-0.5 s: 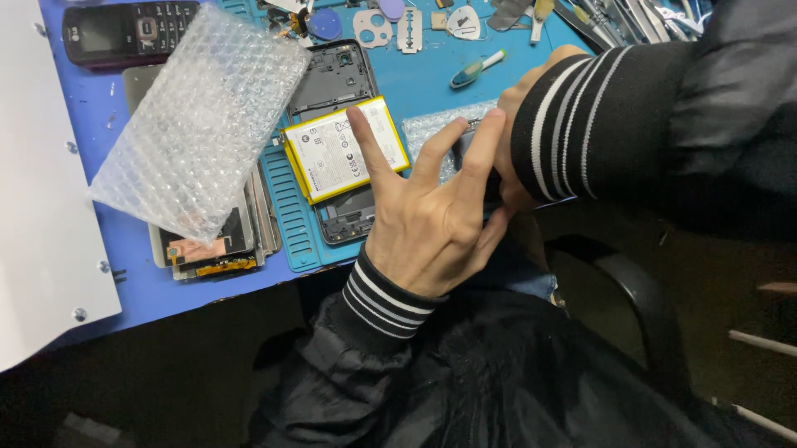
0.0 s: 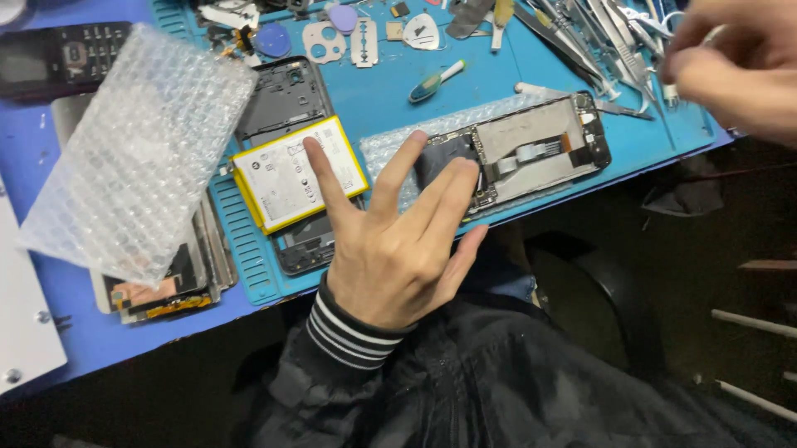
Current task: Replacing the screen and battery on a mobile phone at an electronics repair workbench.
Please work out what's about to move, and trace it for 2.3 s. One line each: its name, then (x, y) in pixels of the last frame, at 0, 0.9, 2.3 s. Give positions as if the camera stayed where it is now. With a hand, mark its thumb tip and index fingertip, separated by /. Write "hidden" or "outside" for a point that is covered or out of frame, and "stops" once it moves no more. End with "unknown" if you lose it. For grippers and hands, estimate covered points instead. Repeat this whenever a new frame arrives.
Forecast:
white charging cable: (671, 91) (618, 100) (596, 110)
left hand: (481, 220)/(471, 160) (596, 147)/(596, 44) (576, 103)/(589, 19)
right hand: (679, 87)/(673, 89) (637, 90)/(626, 71) (617, 133)/(608, 110)

